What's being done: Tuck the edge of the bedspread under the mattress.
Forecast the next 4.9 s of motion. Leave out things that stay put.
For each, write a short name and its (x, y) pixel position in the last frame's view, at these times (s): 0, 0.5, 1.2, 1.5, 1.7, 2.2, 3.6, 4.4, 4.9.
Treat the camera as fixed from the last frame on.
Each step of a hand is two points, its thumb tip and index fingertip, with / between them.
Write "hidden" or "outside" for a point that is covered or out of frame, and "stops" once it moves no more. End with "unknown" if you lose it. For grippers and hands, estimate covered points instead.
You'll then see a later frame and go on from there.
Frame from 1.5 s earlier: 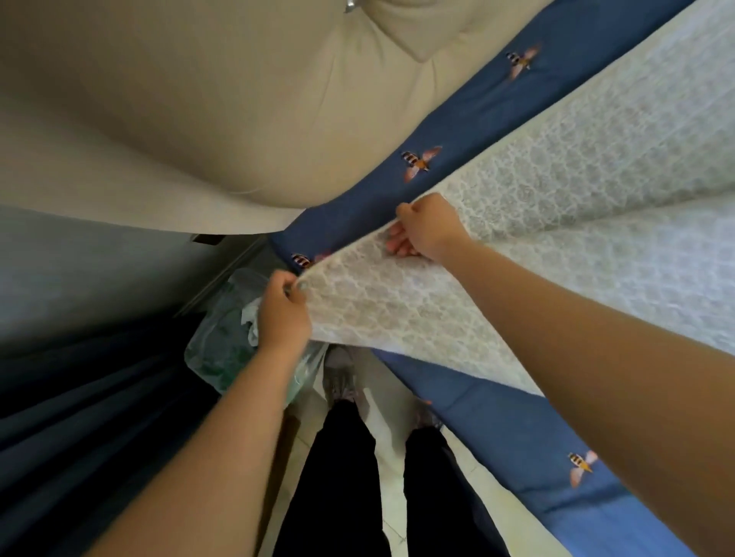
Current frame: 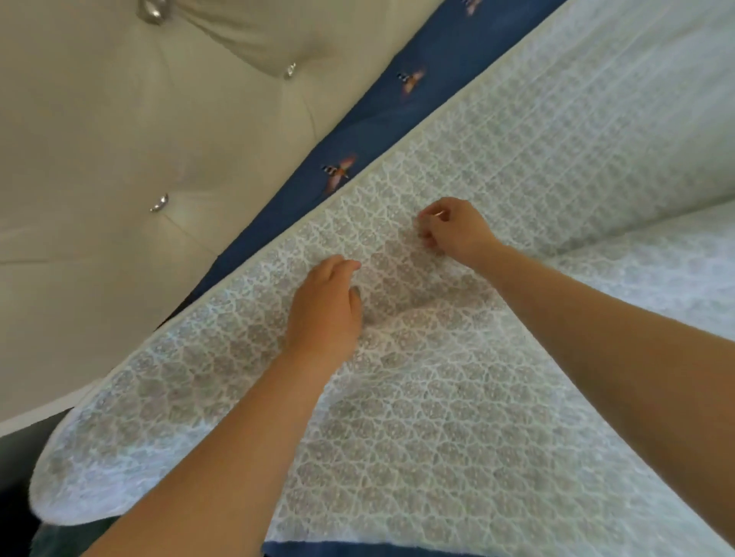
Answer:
grey-white patterned quilted bedspread: (459, 322) (464, 278) (436, 254) (424, 268) (425, 278) (427, 312) (468, 323) (434, 402) (419, 387)
left hand: (350, 285)/(353, 260) (383, 240)/(383, 202) (334, 222)/(353, 184) (350, 230)/(353, 195) (311, 244)/(299, 201) (292, 259)/(297, 234) (413, 428)/(418, 425) outside (209, 494)/(205, 490)
right hand: (423, 217)/(420, 220) (410, 148)/(413, 177) (379, 117)/(371, 141) (368, 102)/(359, 113) (346, 145)/(350, 120) (361, 216)/(343, 205) (517, 465)/(508, 453) outside outside

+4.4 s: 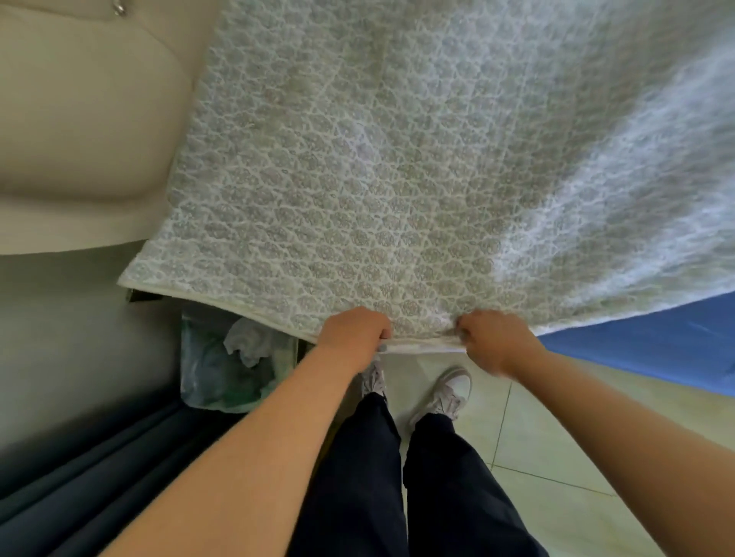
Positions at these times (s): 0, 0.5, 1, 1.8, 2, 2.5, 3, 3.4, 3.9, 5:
grey-white patterned quilted bedspread: (436, 161) (422, 162) (416, 184) (464, 159) (464, 159) (464, 159) (464, 159) (464, 159) outside (453, 33)
left hand: (366, 336)/(384, 342) (284, 278)/(285, 298) (292, 330)/(292, 332) (467, 315)/(481, 299) (505, 299)/(518, 278) (384, 136)/(377, 103) outside outside outside outside
right hand: (466, 327)/(462, 332) (398, 352)/(385, 304) (401, 374)/(396, 377) (589, 301)/(582, 288) (602, 288)/(594, 269) (471, 128)/(463, 111) outside outside outside outside

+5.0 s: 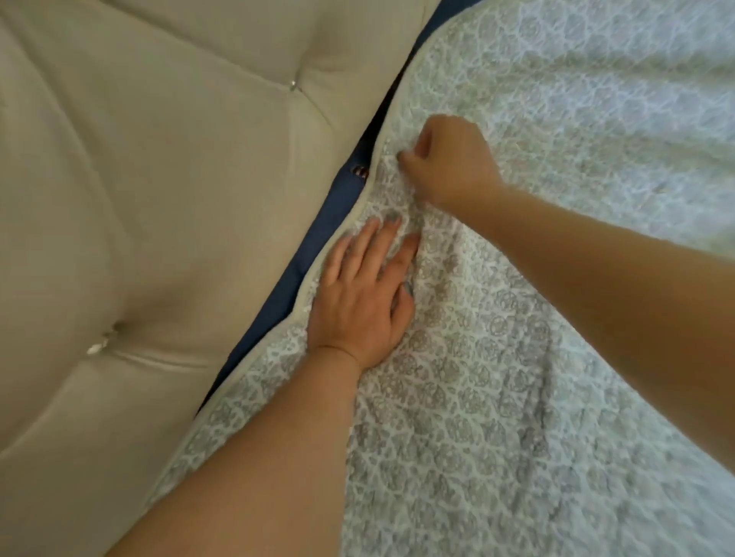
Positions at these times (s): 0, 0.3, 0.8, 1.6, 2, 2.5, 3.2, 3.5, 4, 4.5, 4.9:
grey-white patterned quilted bedspread: (505, 299) (507, 331) (481, 372) (476, 359) (476, 359) outside outside outside outside outside outside
left hand: (399, 282)/(405, 239) (385, 390)/(398, 345) (295, 471)/(304, 411) outside outside outside outside outside outside outside outside
right hand: (407, 148)/(420, 160) (396, 235)/(406, 252) (291, 293)/(317, 249) outside outside outside outside outside outside outside outside

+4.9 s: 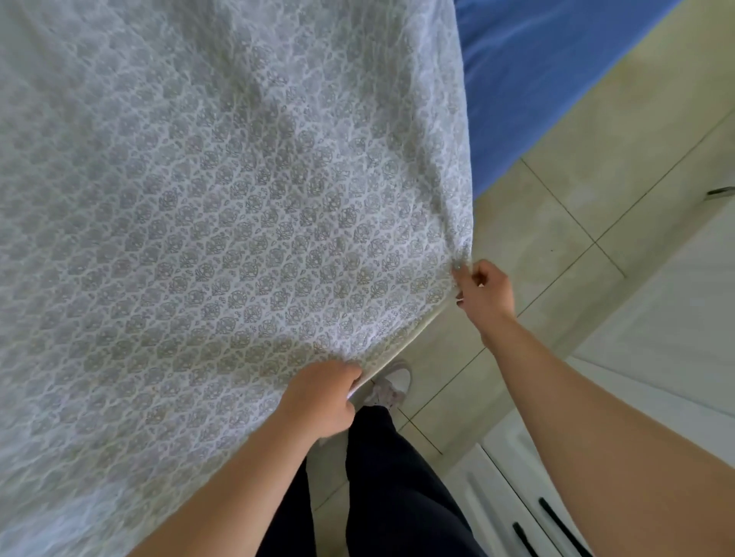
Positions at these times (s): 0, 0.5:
grey-white patterned quilted bedspread: (230, 218) (258, 166)
left hand: (340, 392)/(347, 389) (421, 288)/(427, 278)
right hand: (455, 261)/(469, 284) (483, 208)/(473, 198)

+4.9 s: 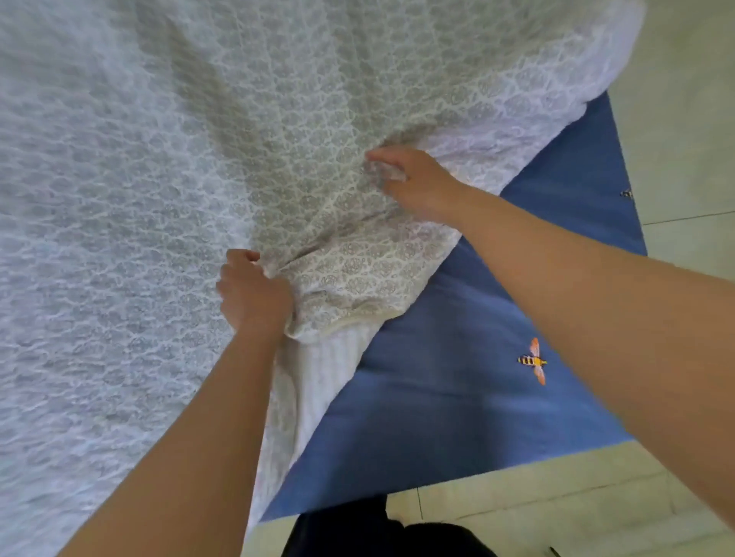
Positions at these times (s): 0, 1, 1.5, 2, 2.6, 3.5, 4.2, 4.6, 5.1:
grey-white patterned quilted bedspread: (253, 161) (341, 216) (391, 321) (532, 400) (666, 331) outside (638, 333) (629, 302) (695, 320)
left hand: (267, 286)/(257, 261) (412, 327)/(394, 320) (521, 429)/(507, 420) (651, 555)/(649, 546) outside outside (695, 440)/(692, 439) outside/(734, 447) outside
right hand: (381, 183)/(367, 158) (478, 238)/(466, 238) (534, 266)/(504, 287) (606, 343)/(610, 365) (733, 397)/outside outside/(707, 215) (644, 327)/(611, 340) (725, 346)/(720, 331) outside

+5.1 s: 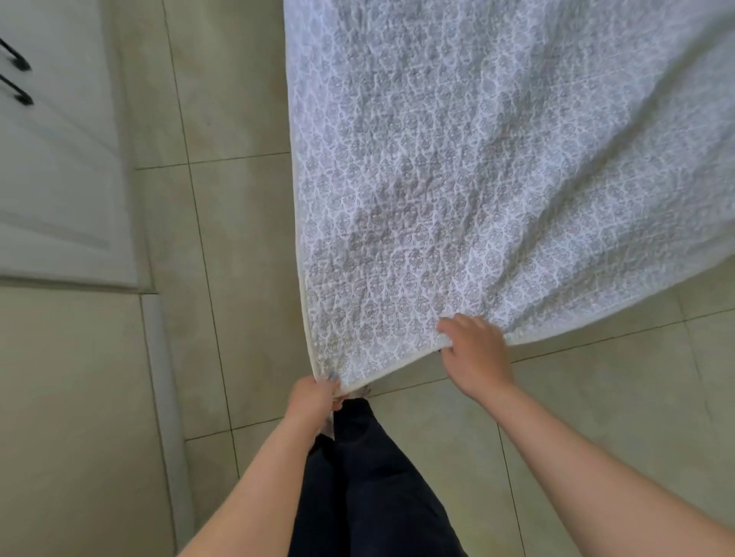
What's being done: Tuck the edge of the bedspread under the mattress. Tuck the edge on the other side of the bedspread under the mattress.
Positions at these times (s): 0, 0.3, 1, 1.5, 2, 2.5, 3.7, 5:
grey-white patterned quilted bedspread: (482, 161) (473, 182) (444, 105) (444, 105) (444, 105) (703, 44) outside outside
left hand: (336, 376)/(336, 383) (322, 385)/(330, 390) (484, 393)/(487, 384) (673, 299)/(672, 297) (726, 165)/(699, 191) (686, 155)/(685, 165) outside outside
right hand: (451, 341)/(436, 326) (449, 372)/(430, 368) (566, 410)/(551, 408) outside outside outside outside outside

